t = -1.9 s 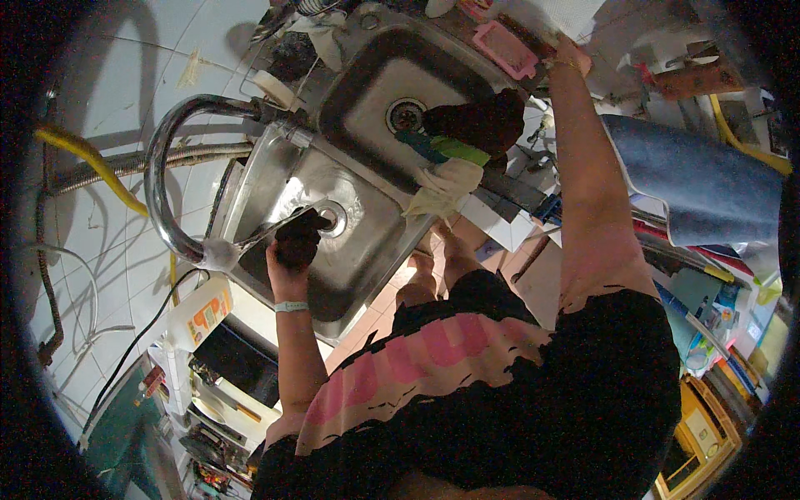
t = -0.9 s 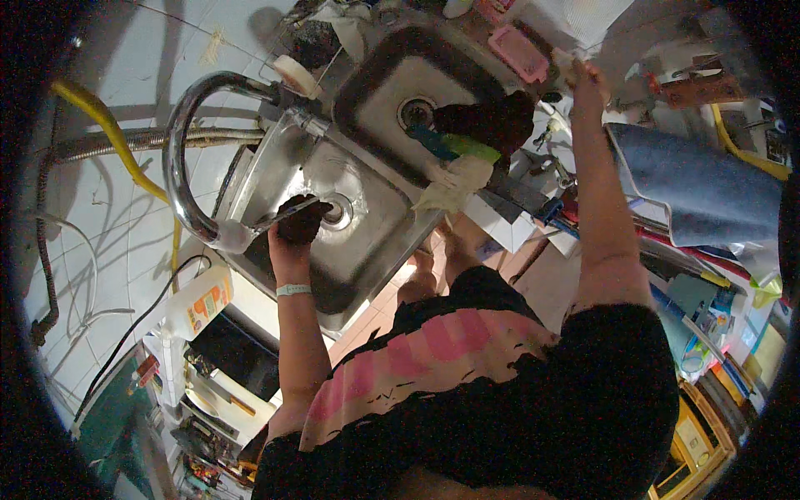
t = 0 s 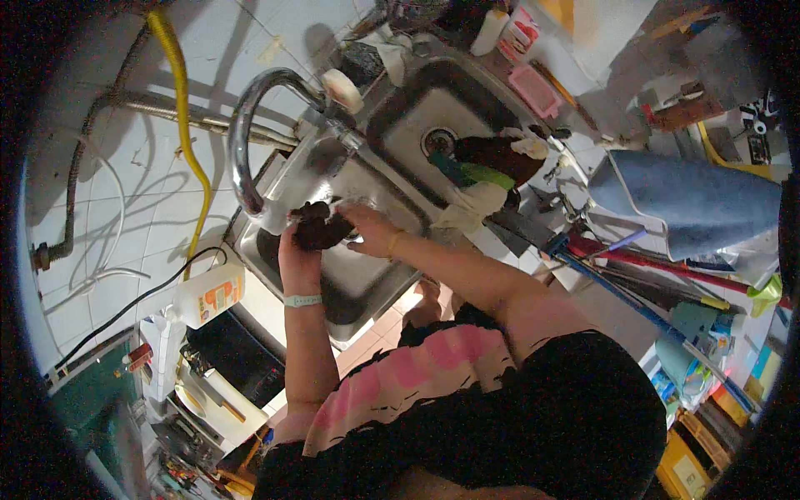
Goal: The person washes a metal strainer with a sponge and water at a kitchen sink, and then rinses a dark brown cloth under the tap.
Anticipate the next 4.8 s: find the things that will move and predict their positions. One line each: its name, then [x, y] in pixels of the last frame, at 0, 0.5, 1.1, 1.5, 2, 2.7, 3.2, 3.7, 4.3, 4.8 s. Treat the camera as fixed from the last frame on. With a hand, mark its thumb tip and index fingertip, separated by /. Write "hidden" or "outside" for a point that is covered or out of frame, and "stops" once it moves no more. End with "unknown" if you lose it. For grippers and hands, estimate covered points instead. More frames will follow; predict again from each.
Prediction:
dark brown cloth: [320, 227] [329, 228] [332, 225] [335, 226] [316, 226] [314, 220] [337, 222] [331, 223] [334, 250] [306, 260]
left hand: [295, 224]/[300, 208] [281, 247]/[303, 224] [309, 225]/[322, 213] [310, 223]/[322, 222] [297, 230]/[321, 213] [300, 219]/[312, 222] [330, 216]/[325, 211] [324, 213]/[296, 201] [318, 258]/[312, 246] [258, 256]/[281, 228]
right hand: [351, 229]/[349, 214] [311, 256]/[295, 240] [307, 251]/[318, 245] [318, 226]/[332, 222] [308, 222]/[312, 206] [309, 247]/[309, 233] [335, 192]/[345, 194] [346, 152]/[348, 143] [333, 202]/[319, 226] [307, 274]/[302, 281]

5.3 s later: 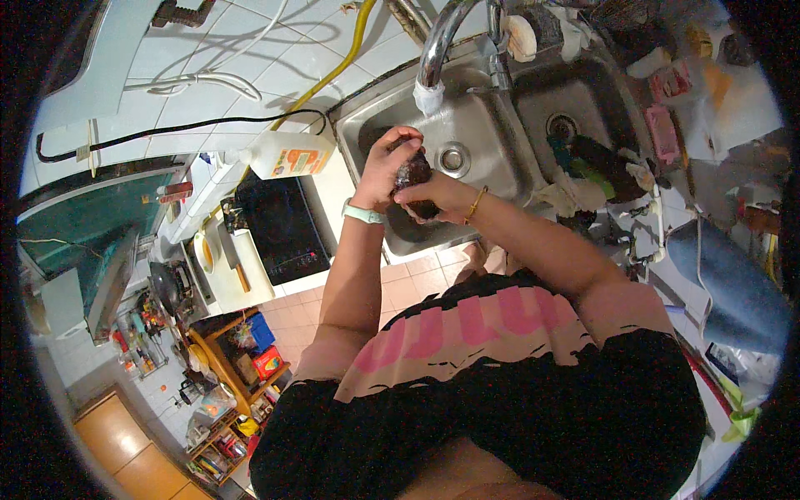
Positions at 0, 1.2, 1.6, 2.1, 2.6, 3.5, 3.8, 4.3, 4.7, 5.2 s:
dark brown cloth: [415, 182] [385, 203] [404, 167] [438, 231] [463, 400] [465, 471] [456, 476] [467, 498] outside outside
left hand: [417, 143]/[419, 138] [391, 175]/[394, 163] [419, 152]/[422, 148] [440, 218]/[447, 213] [453, 403]/[466, 390] [454, 470]/[454, 459] [457, 476]/[459, 468] [490, 499]/[486, 497] outside outside
right hand: [401, 194]/[398, 195] [361, 214]/[377, 224] [390, 176]/[403, 171] [437, 241]/[442, 231] [473, 411]/[466, 405] [455, 474]/[469, 475] [447, 478]/[460, 479] outside outside outside

